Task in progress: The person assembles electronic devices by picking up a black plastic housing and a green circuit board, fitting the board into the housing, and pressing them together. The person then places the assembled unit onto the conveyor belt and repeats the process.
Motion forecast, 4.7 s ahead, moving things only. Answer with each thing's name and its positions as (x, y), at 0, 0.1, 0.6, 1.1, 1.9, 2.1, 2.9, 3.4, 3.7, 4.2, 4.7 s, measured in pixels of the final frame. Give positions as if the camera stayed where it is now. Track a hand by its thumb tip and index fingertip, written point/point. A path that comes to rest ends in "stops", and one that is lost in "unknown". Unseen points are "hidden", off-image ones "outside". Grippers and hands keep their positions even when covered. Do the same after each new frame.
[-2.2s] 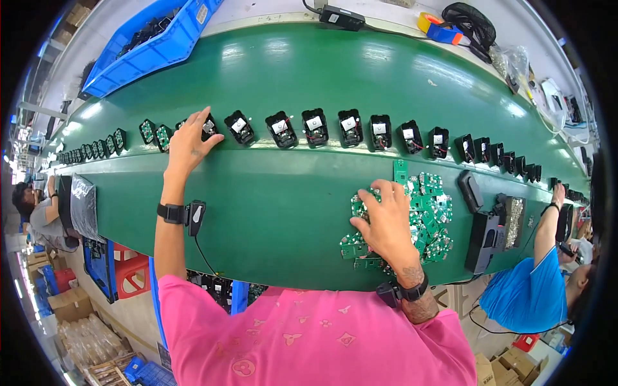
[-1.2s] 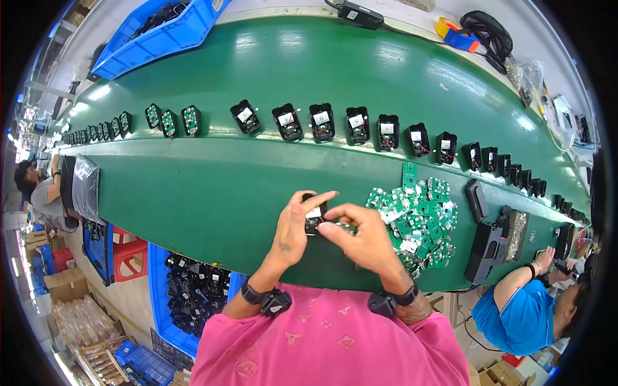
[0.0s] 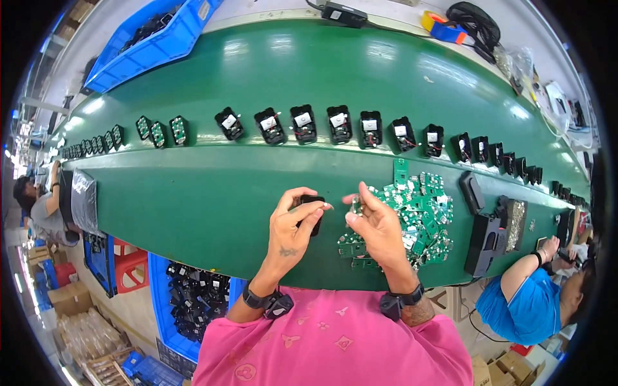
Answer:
black plastic housing: (312, 212) (317, 211) (318, 214) (309, 213) (322, 217) (327, 213) (308, 206) (333, 208) (335, 204) stops
green circuit board: (355, 207) (343, 210) (341, 201) (326, 199) (332, 204) (337, 198) (316, 211) (334, 217) (339, 212) stops
left hand: (317, 211)/(324, 204) (322, 211)/(328, 204) (331, 214)/(331, 207) (322, 207)/(325, 205) (333, 213)/(331, 209) (341, 221)/(334, 200) (316, 214)/(310, 183) (335, 221)/(330, 186) (338, 218)/(329, 182) (333, 219)/(323, 178) (335, 222)/(328, 182)
right hand: (349, 218)/(357, 183) (350, 212)/(354, 183) (343, 214)/(341, 189) (338, 230)/(339, 192) (350, 217)/(348, 207) (354, 218)/(351, 206) outside (349, 219)/(341, 211) (351, 218)/(347, 217) unknown

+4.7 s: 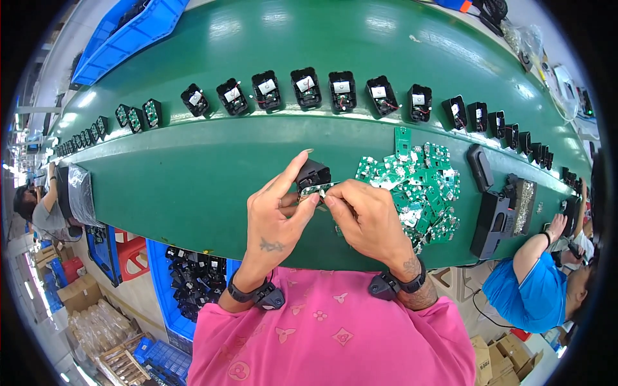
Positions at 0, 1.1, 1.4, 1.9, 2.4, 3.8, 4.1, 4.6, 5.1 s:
black plastic housing: (313, 178) (321, 185) (313, 174) (330, 179) (331, 174) (322, 175) (201, 138) (237, 141) (301, 186)
green circuit board: (318, 190) (326, 192) (321, 183) (338, 188) (331, 193) (321, 177) (200, 134) hidden hidden
left hand: (312, 197)/(302, 152) (320, 201)/(319, 161) (317, 192)/(306, 154) (326, 205)/(328, 162) (316, 190)/(322, 153) (310, 175)/(310, 154) (194, 134)/(195, 122) (226, 154)/(221, 134) (295, 192)/(292, 183)
right hand: (330, 200)/(333, 199) (334, 203)/(337, 203) (343, 188)/(346, 184) (340, 197)/(343, 206) (338, 192)/(346, 199) (323, 175)/(315, 151) (359, 164)/(353, 148) (335, 190)/(330, 148) (313, 198)/(286, 168)

